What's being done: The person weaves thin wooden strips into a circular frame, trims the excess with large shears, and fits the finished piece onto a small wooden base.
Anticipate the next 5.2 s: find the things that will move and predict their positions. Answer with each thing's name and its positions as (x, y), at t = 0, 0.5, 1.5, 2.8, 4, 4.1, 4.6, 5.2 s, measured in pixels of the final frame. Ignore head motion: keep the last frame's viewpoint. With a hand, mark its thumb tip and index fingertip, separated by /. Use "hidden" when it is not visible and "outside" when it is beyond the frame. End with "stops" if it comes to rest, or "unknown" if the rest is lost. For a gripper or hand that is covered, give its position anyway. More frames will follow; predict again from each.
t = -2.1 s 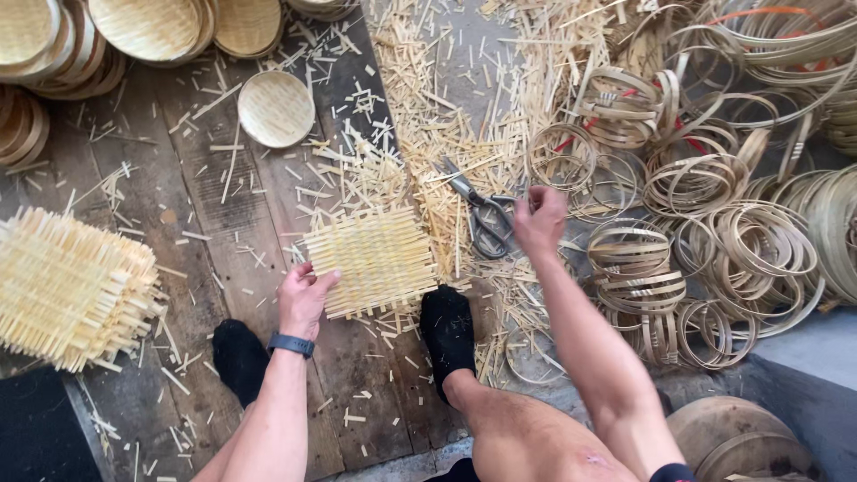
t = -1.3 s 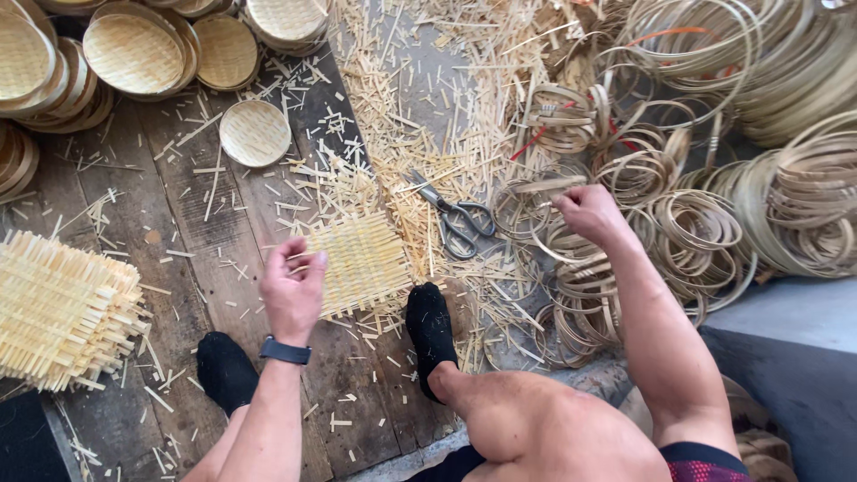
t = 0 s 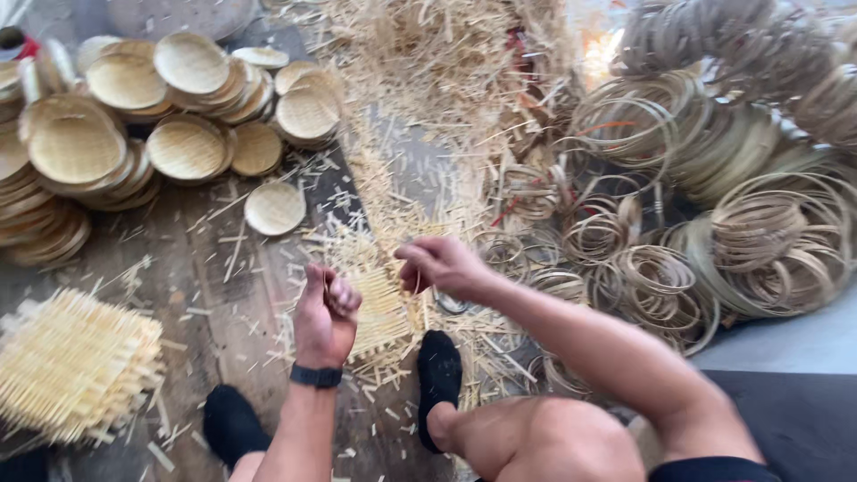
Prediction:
woven bamboo mat (small tray piece): (375, 308) (375, 308) (375, 308) (375, 308) (345, 305) (345, 306) (352, 307) (370, 263)
thin bamboo hoop: (375, 284) (371, 318) (349, 330) (355, 334) (357, 330) (356, 329) (352, 319) (367, 299)
round wooden mold with block handle: hidden hidden hidden hidden hidden hidden (350, 320) (368, 299)
left hand: (305, 266)/(329, 275) (333, 281)/(326, 306) (319, 336)/(314, 334) (327, 338)/(322, 338) (351, 298)/(350, 305) (349, 299)/(349, 305) (356, 339)/(358, 342) (364, 320)/(362, 290)
right hand: (402, 250)/(396, 263) (379, 265)/(394, 294) (373, 312)/(377, 308) (380, 321)/(383, 315) (369, 305)/(374, 312) (368, 306)/(375, 312) (464, 269)/(478, 269) (456, 315)/(458, 301)

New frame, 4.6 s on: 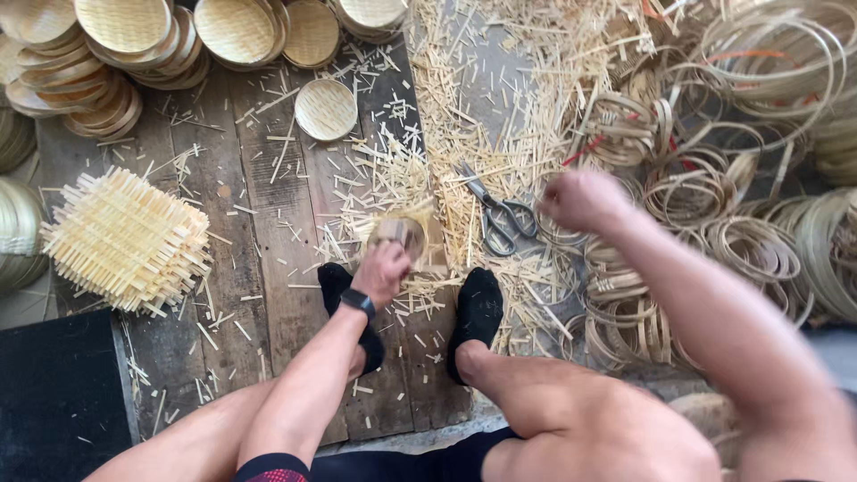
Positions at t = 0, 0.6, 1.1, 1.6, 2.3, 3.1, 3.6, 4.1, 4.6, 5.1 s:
woven bamboo mat (small tray piece): (400, 238) (419, 219) (407, 219) (407, 214) (414, 221) (412, 229) (418, 229) (416, 233) stops
thin bamboo hoop: (400, 238) (419, 220) (407, 220) (407, 218) (414, 225) (412, 231) (418, 231) stops
round wooden mold with block handle: (398, 238) (420, 221) (408, 220) (407, 222) (415, 227) (413, 231) (418, 232) stops
large metal shears: (494, 210) (502, 218) (514, 270) (482, 263) (472, 231) (467, 224) (474, 224) stops
left hand: (401, 259)/(403, 263) (412, 242)/(414, 210) (413, 234)/(403, 202) (419, 227)/(395, 211) (425, 237)/(408, 215) (432, 246)/(424, 216) (422, 251)/(423, 222) (427, 255)/(425, 226) (413, 258)/(421, 228) (429, 255)/(435, 228)
right hand: (538, 207)/(554, 209) (512, 249)/(519, 233) (500, 285)/(523, 284) (476, 281)/(502, 265) (492, 236)/(505, 235) (482, 234)/(497, 220) (499, 233)/(507, 222) (502, 238)/(509, 223) (498, 238)/(513, 222) (490, 236)/(509, 217)

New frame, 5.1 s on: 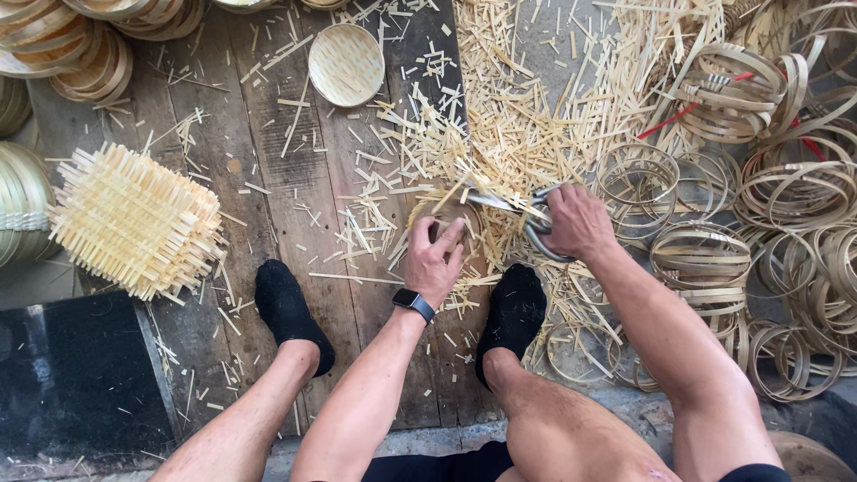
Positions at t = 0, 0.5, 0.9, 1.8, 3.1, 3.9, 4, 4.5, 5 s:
woven bamboo mat (small tray piece): (445, 230) (450, 230) (454, 234) (460, 243) (458, 241) (459, 234) (460, 234) (431, 251) (398, 241)
thin bamboo hoop: (445, 230) (450, 230) (454, 234) (460, 243) (458, 241) (459, 234) (460, 234) (431, 251) (398, 241)
round wooden mold with block handle: (445, 232) (449, 231) (452, 234) (455, 239) (453, 232) (456, 229) (457, 230) (451, 247) (468, 244)
large metal shears: (520, 210) (528, 200) (523, 206) (547, 186) stops
left hand: (459, 250)/(466, 222) (451, 250)/(468, 235) (450, 250)/(468, 238) (464, 252)/(453, 205) (426, 233)/(431, 231) (440, 247)/(441, 246) (439, 247)/(440, 246) (426, 222)/(437, 217) (398, 213)/(398, 211)
right hand: (532, 225)/(557, 204) (547, 218)/(568, 208) (551, 216)/(566, 208) (475, 225)/(489, 224) (483, 240)/(483, 243) (514, 203)/(512, 203) (494, 213)/(515, 199) (446, 246)/(461, 235) (492, 227)/(483, 235)

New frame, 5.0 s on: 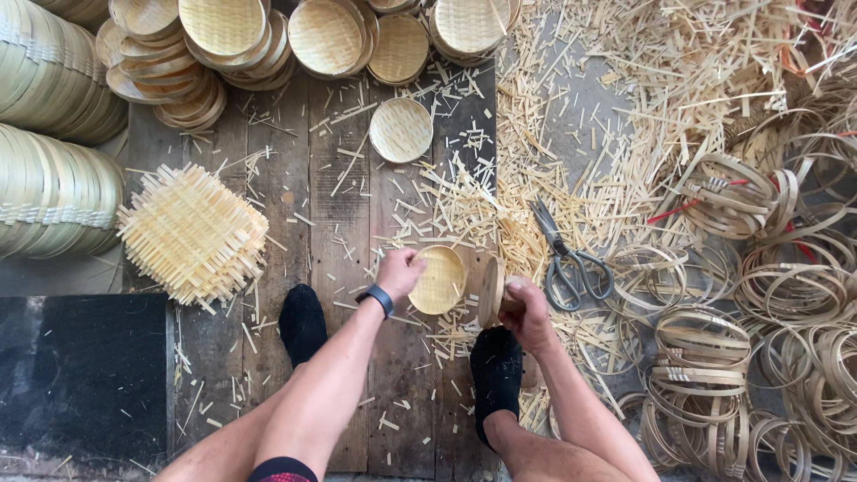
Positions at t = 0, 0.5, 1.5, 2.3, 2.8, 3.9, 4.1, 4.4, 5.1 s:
woven bamboo mat (small tray piece): (437, 280) (296, 69) stops
thin bamboo hoop: (437, 280) (296, 69) stops
round wooden mold with block handle: (495, 293) (483, 300) (438, 291) (434, 292) hidden hidden hidden hidden hidden
woven bamboo mat (small tray piece): hidden (183, 241) (184, 235) (367, 212) (444, 285) (449, 302) stops
thin bamboo hoop: hidden hidden hidden hidden hidden (506, 291) (496, 353) (453, 365) (432, 277)
bunch of woven bamboo mats: (194, 233) (194, 233) (183, 240) (261, 248) (270, 275) stops
left hand: (425, 262)/(424, 259) (435, 246)/(432, 245) (200, 257)/(199, 253) (378, 274)/(378, 268) (414, 289)/(408, 280) (485, 303)/(486, 270) (456, 290)/(467, 289) (406, 228)/(428, 298) (377, 234)/(398, 246)
right hand: (515, 284)/(505, 290) (500, 289)/(489, 290) (463, 286)/(459, 286) (505, 273)/(481, 279) (474, 289)/(477, 280) (525, 300)/(525, 290) (485, 301)/(494, 286) (429, 317)/(428, 304) (496, 245)/(473, 264)

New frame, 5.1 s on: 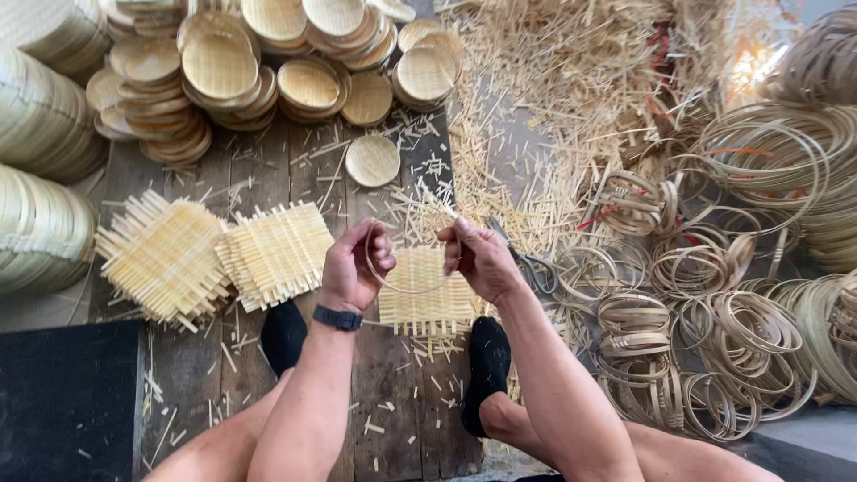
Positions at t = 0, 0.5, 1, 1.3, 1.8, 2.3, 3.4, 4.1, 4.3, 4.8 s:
round wooden mold with block handle: hidden hidden hidden hidden hidden hidden hidden (414, 262) (423, 282) (427, 286)
large metal shears: (525, 262) (525, 262) (525, 262) (525, 262) (525, 262) (525, 262) (525, 262) (525, 262) (511, 240) (550, 276)
woven bamboo mat (small tray piece): (426, 288) (426, 288) (426, 288) (426, 288) (426, 288) (426, 288) (423, 265) (427, 249) (437, 264) (446, 256)
thin bamboo hoop: (411, 252) (421, 277) (415, 279) (416, 280) (420, 281) (418, 282) (422, 279) (420, 260) (427, 277) (431, 278)
left hand: (363, 220)/(381, 229) (397, 234)/(390, 247) (386, 278)/(381, 272) (385, 278)/(382, 273) (391, 282)/(384, 277) (392, 276)/(385, 276) (425, 247)/(422, 251) (420, 275)/(421, 266) (438, 311)/(446, 299) (432, 299)/(442, 265)
right hand: (460, 219)/(442, 238) (441, 229)/(455, 259) (441, 271)/(444, 267) (443, 272)/(447, 268) (446, 272)/(451, 269) (444, 274)/(449, 269) (443, 258)/(448, 266) (543, 253)/(554, 253) (515, 284)/(528, 268) (549, 305)/(553, 298)

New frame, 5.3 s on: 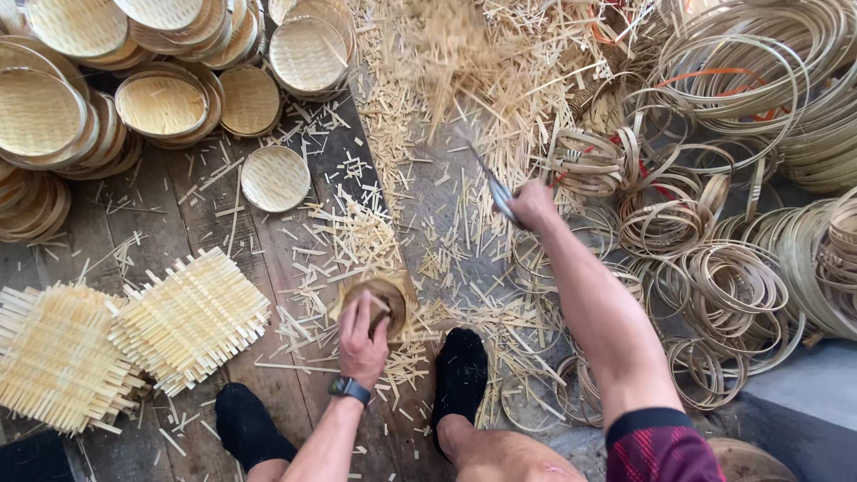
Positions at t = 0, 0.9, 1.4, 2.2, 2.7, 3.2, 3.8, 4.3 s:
round wooden mold with block handle: (375, 309) (376, 306) (383, 306) (382, 307) (383, 310) (386, 310) (390, 311) (392, 318)
large metal shears: (498, 191) (450, 293) (448, 285) (450, 280) (446, 284) (437, 282) (447, 280) (453, 281)
woven bamboo mat (small tray piece): (374, 307) (376, 305) (382, 304) (382, 305) (382, 306) (386, 308) (390, 308) (392, 316)
thin bamboo hoop: (374, 308) (376, 306) (382, 305) (382, 306) (382, 308) (386, 309) (390, 310) (392, 318)
left hand: (385, 319)/(366, 289) (388, 319)/(375, 288) (403, 317)/(385, 288) (403, 320)/(387, 298) (395, 317)/(378, 298) (381, 325)/(394, 298) (398, 321)/(403, 310) (407, 335)/(406, 327)
right hand: (496, 210)/(511, 211) (473, 302)/(482, 295) (466, 289)/(481, 275) (483, 282)/(489, 270) (468, 288)/(481, 273) (453, 297)/(468, 266) (470, 279)/(482, 264) (483, 277)/(486, 265)

